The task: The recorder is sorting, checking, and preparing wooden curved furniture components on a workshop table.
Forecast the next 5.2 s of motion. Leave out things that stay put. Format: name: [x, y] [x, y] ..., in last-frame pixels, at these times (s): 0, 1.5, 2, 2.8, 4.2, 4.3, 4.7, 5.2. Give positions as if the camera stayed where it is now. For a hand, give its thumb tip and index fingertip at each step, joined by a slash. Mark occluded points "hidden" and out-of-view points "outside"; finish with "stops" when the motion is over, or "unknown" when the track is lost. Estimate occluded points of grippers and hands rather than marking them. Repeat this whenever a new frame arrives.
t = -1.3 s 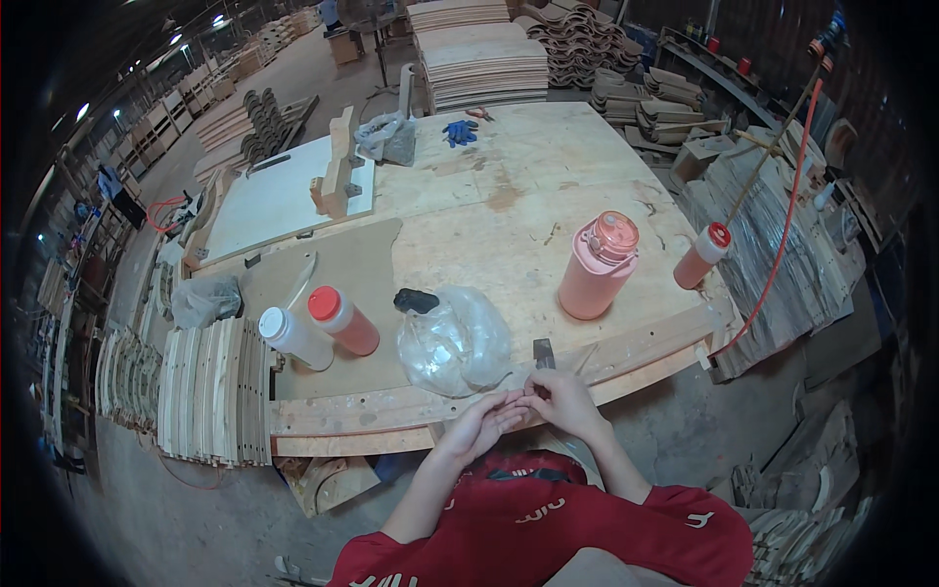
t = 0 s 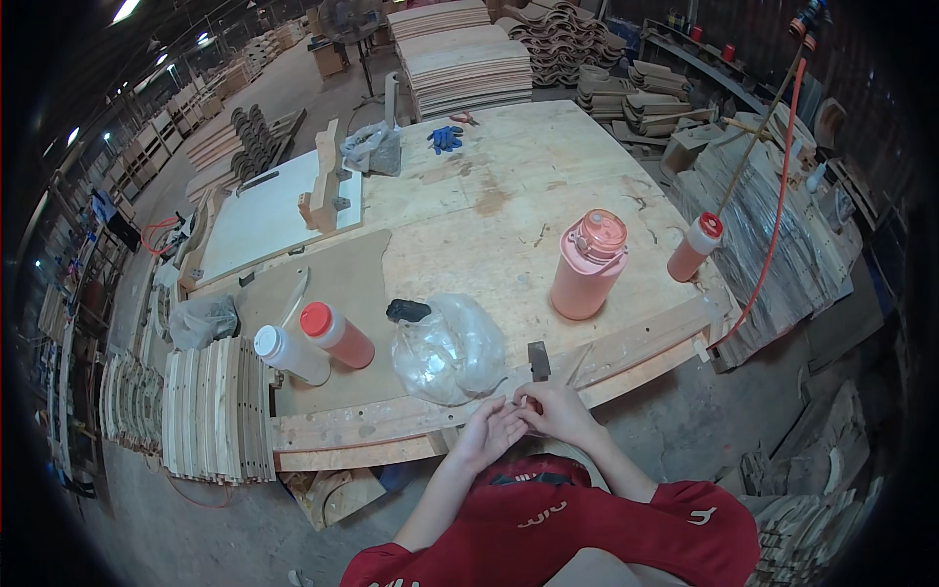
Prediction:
clear plastic glove: [511, 406] [502, 400] [499, 397] [489, 402] [471, 391] [473, 392] [484, 392] [500, 374]
left hand: [497, 398]/[527, 401] [487, 392]/[514, 386] [490, 387]/[520, 381] [476, 385]/[503, 379] [448, 386]/[471, 349] [432, 383]/[473, 343] [431, 392]/[484, 349] [441, 390]/[489, 348]
right hand: [525, 409]/[524, 398] [518, 406]/[516, 395] [511, 414]/[509, 405] [502, 417]/[500, 412] [493, 417]/[495, 404] [513, 380]/[522, 353] [527, 359]/[511, 357] [528, 350]/[522, 352]

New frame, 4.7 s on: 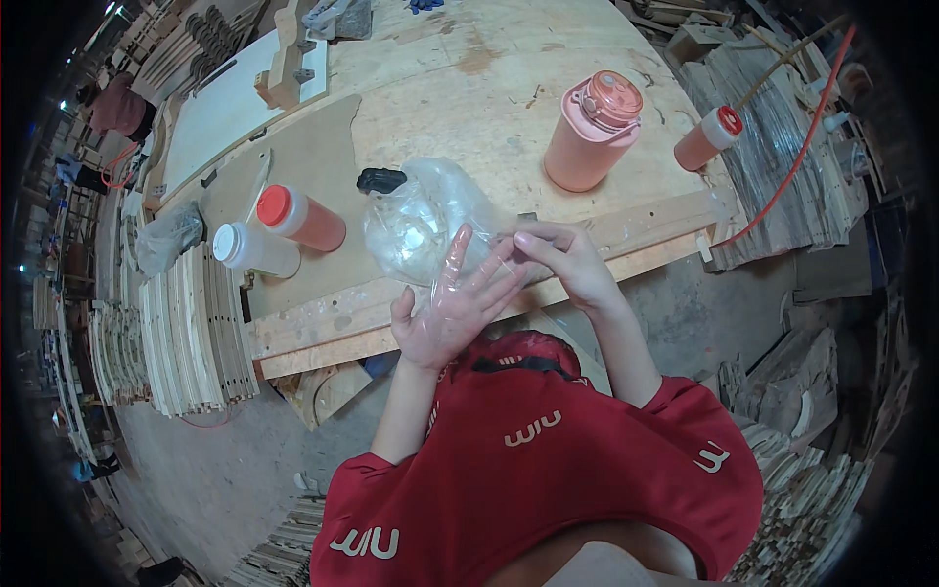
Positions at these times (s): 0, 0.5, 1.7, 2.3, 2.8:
clear plastic glove: [469, 279] [488, 257] [513, 265] [506, 264] [496, 250]
left hand: [403, 285]/[469, 225] [415, 281]/[475, 223] [451, 270]/[505, 255] [429, 267]/[471, 244] [431, 251]/[481, 235]
right hand: [522, 237]/[502, 234] [524, 227]/[515, 228] [564, 222]/[558, 221] [563, 246]/[557, 250] [574, 235]/[561, 221]

